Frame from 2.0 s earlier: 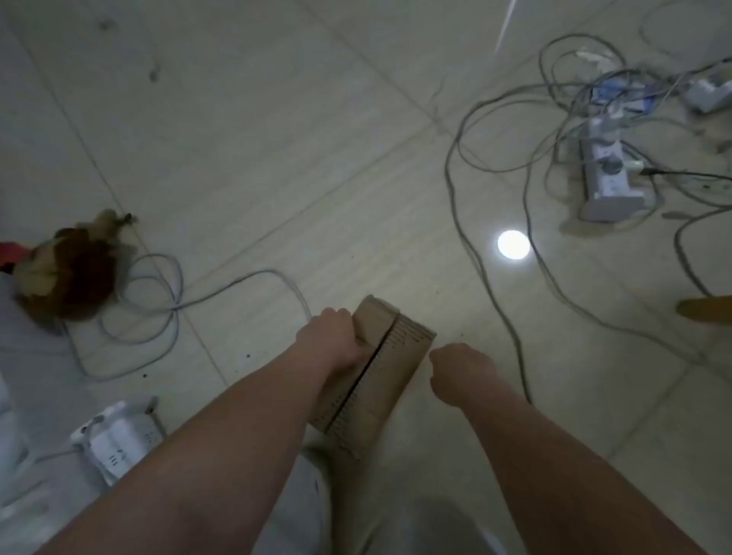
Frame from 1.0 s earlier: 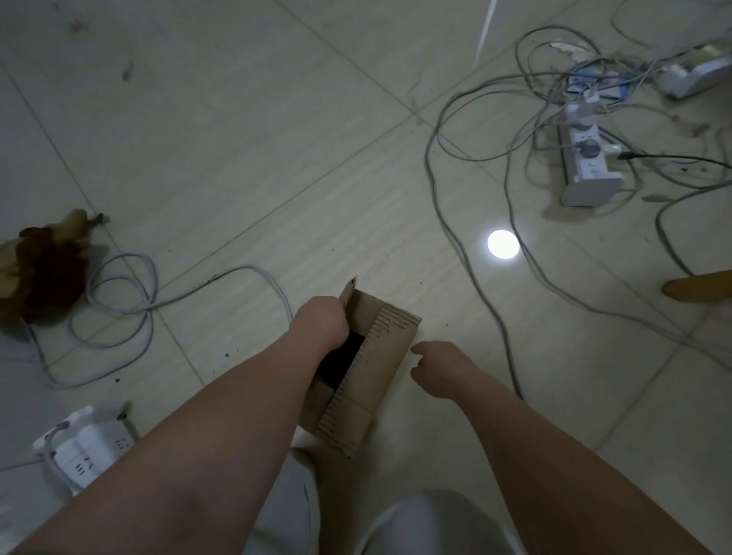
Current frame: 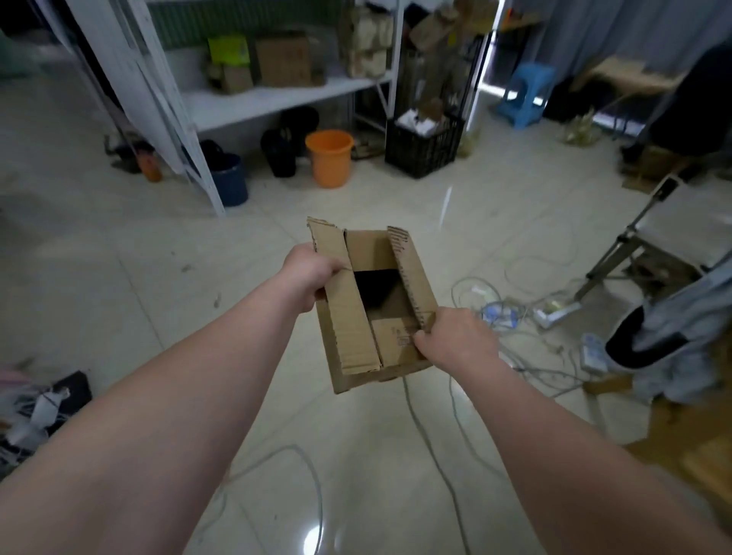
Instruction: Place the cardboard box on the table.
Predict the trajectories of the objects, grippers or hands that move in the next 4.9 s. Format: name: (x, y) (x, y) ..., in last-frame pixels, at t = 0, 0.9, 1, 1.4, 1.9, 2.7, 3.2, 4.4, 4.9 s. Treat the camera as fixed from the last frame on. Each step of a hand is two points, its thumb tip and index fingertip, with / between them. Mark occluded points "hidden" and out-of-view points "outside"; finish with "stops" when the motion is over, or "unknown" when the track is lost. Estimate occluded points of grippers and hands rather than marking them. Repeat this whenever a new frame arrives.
brown cardboard box with torn white label: (373, 307) (405, 122) (412, 104) (421, 65) (430, 22) (498, 5) outside outside outside
left hand: (343, 261)/(345, 257) (393, 67)/(357, 28) (395, 42)/(354, 2) (409, 6)/(405, 18) (396, 5)/(404, 5) outside outside outside outside
right hand: (423, 327)/(437, 325) (468, 88)/(463, 87) (471, 77)/(466, 79) (476, 34)/(471, 42) (472, 9)/(472, 27) outside/(530, 18) outside/(550, 4) outside outside

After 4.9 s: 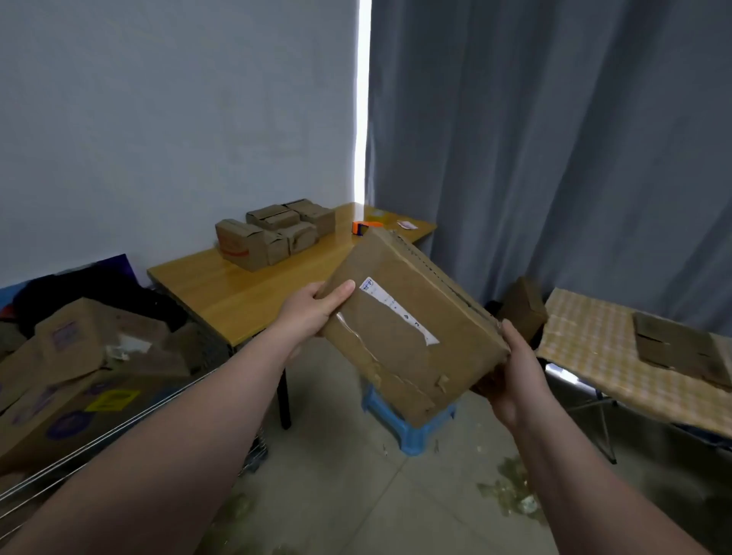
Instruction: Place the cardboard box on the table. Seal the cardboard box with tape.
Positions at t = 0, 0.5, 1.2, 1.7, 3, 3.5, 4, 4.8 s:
brown cardboard box with torn white label: (409, 325) (394, 226) (367, 201) (334, 217) stops
orange and blue tape dispenser: (366, 227) (366, 227) (366, 227) (366, 227) (367, 229) (370, 241) (354, 225) (329, 216)
left hand: (355, 275)/(346, 284) (354, 215)/(340, 214) (336, 194)/(325, 206) (304, 209)/(293, 213) (336, 228)/(330, 210) (340, 224)/(332, 208) (339, 227)/(328, 210) (330, 226)/(317, 216)
right hand: (495, 319)/(469, 323) (445, 213)/(426, 224) (393, 183)/(385, 194) (352, 196)/(347, 213) (361, 220)/(363, 222) (364, 232)/(368, 234) (353, 207)/(353, 208) (334, 203)/(322, 191)

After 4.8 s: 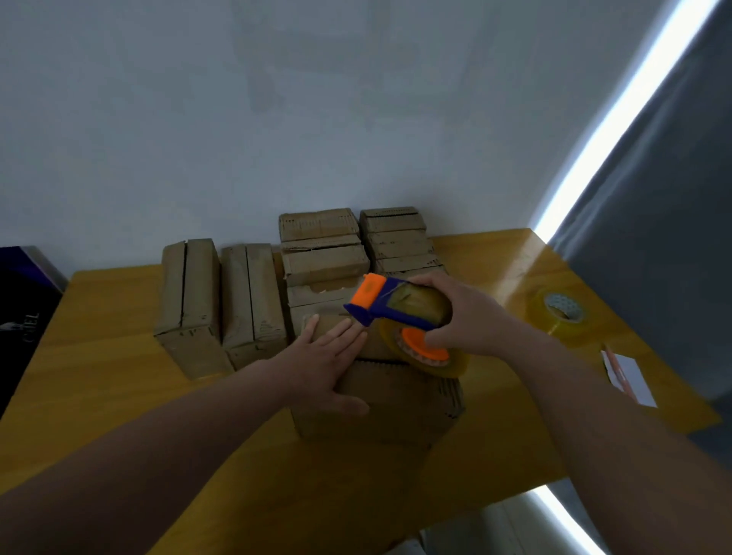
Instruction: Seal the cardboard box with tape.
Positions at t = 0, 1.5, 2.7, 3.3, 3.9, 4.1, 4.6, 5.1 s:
brown cardboard box with torn white label: (380, 389) (376, 395) (376, 391) (376, 393) (376, 388) (357, 393) (337, 388) (335, 394)
orange and blue tape dispenser: (412, 320) (387, 329) (387, 342) (386, 340) (390, 337) (369, 339) (414, 341) (406, 342)
left hand: (368, 405)/(367, 328) (318, 328)/(322, 326) (294, 353)/(295, 370) (343, 389)/(315, 344) (339, 402)/(349, 309) (323, 411)/(331, 317) (299, 411)/(311, 323) (335, 411)/(346, 320)
right hand: (417, 335)/(406, 276) (402, 341)/(376, 282) (391, 346)/(363, 292) (389, 342)/(361, 293) (411, 350)/(383, 291) (390, 358)/(360, 294) (427, 355)/(400, 305) (414, 351)/(389, 299)

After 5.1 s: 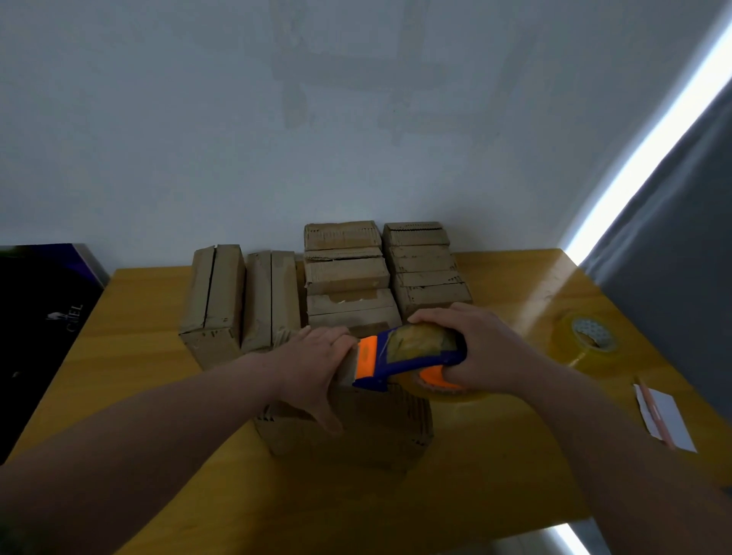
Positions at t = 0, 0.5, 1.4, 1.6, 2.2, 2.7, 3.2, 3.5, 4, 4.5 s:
brown cardboard box with torn white label: (345, 406) (328, 401) (328, 404) (329, 402) (330, 400) (331, 398) (336, 399) (327, 399) (321, 391) (326, 388)
orange and blue tape dispenser: (420, 359) (438, 363) (459, 369) (455, 379) (452, 382) (478, 388) (453, 375) (458, 376) (469, 378) (465, 381)
left hand: (344, 423)/(361, 333) (326, 426)/(347, 336) (324, 425)/(345, 338) (323, 426)/(349, 338) (375, 432)/(394, 338) (376, 431)/(393, 340) (348, 414)/(305, 328) (344, 407)/(290, 339) (421, 426)/(381, 345) (417, 417)/(404, 344)
right hand: (426, 369)/(403, 314) (452, 381)/(426, 328) (463, 387)/(443, 320) (455, 393)/(440, 326) (457, 403)/(435, 330) (483, 401)/(453, 338) (467, 358)/(444, 340) (474, 372)/(431, 335) (475, 376)/(430, 335) (474, 400)/(433, 346)

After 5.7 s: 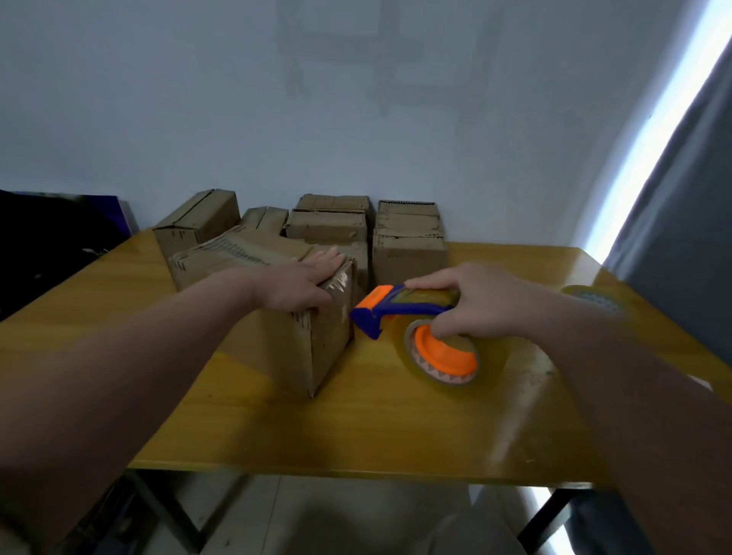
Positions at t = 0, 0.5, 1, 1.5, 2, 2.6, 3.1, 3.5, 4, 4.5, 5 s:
brown cardboard box with torn white label: (274, 307) (267, 300) (269, 300) (270, 323) (259, 330) (245, 367) (269, 385) (387, 389) (432, 331) (425, 329) (425, 329)
orange and blue tape dispenser: (426, 330) (402, 313) (417, 324) (453, 345) (393, 347) (392, 371) (431, 391) (494, 315) (537, 274) (550, 284) (561, 315)
left hand: (343, 304)/(348, 251) (341, 276)/(346, 254) (339, 283)/(348, 247) (322, 307)/(348, 271) (318, 322)/(336, 269) (302, 363)/(321, 298) (317, 381)/(300, 315) (397, 405)/(417, 325) (428, 341)/(442, 280) (452, 252)/(457, 261) (380, 252)/(384, 260)
right hand: (420, 328)/(393, 281) (383, 300)/(363, 279) (409, 310)/(407, 313) (423, 333)/(430, 319) (358, 331)/(369, 290) (356, 355)/(357, 306) (398, 380)/(399, 319) (485, 316)/(507, 245) (533, 285)/(547, 203) (551, 299)/(553, 216) (572, 330)/(543, 244)

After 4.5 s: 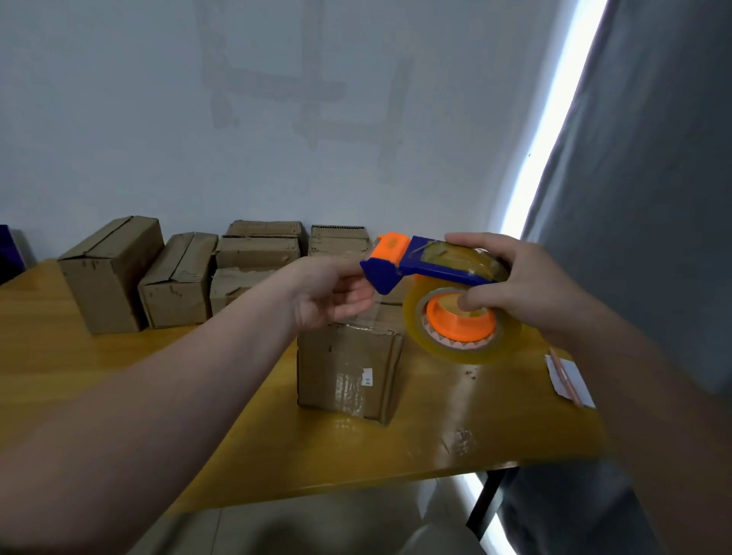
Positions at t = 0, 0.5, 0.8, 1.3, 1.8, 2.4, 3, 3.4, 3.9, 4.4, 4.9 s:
orange and blue tape dispenser: (448, 292) (456, 316) (502, 349) (485, 355) (465, 380) (452, 381) (429, 384) (431, 382) (489, 394) (449, 394) (457, 396)
left hand: (372, 269)/(376, 277) (307, 272)/(311, 280) (296, 295)/(294, 313) (295, 306)/(296, 324) (299, 314)/(301, 330) (283, 320)/(314, 306) (364, 331)/(348, 321) (356, 368)/(386, 312) (351, 344)/(378, 301) stops
right hand: (450, 304)/(446, 236) (465, 327)/(438, 258) (506, 360)/(471, 294) (496, 369)/(466, 306) (473, 401)/(457, 326) (464, 408)/(446, 326) (438, 407)/(426, 323) (438, 406)/(424, 320) (490, 414)/(461, 339) (448, 390)/(413, 340) (465, 394)/(445, 379)

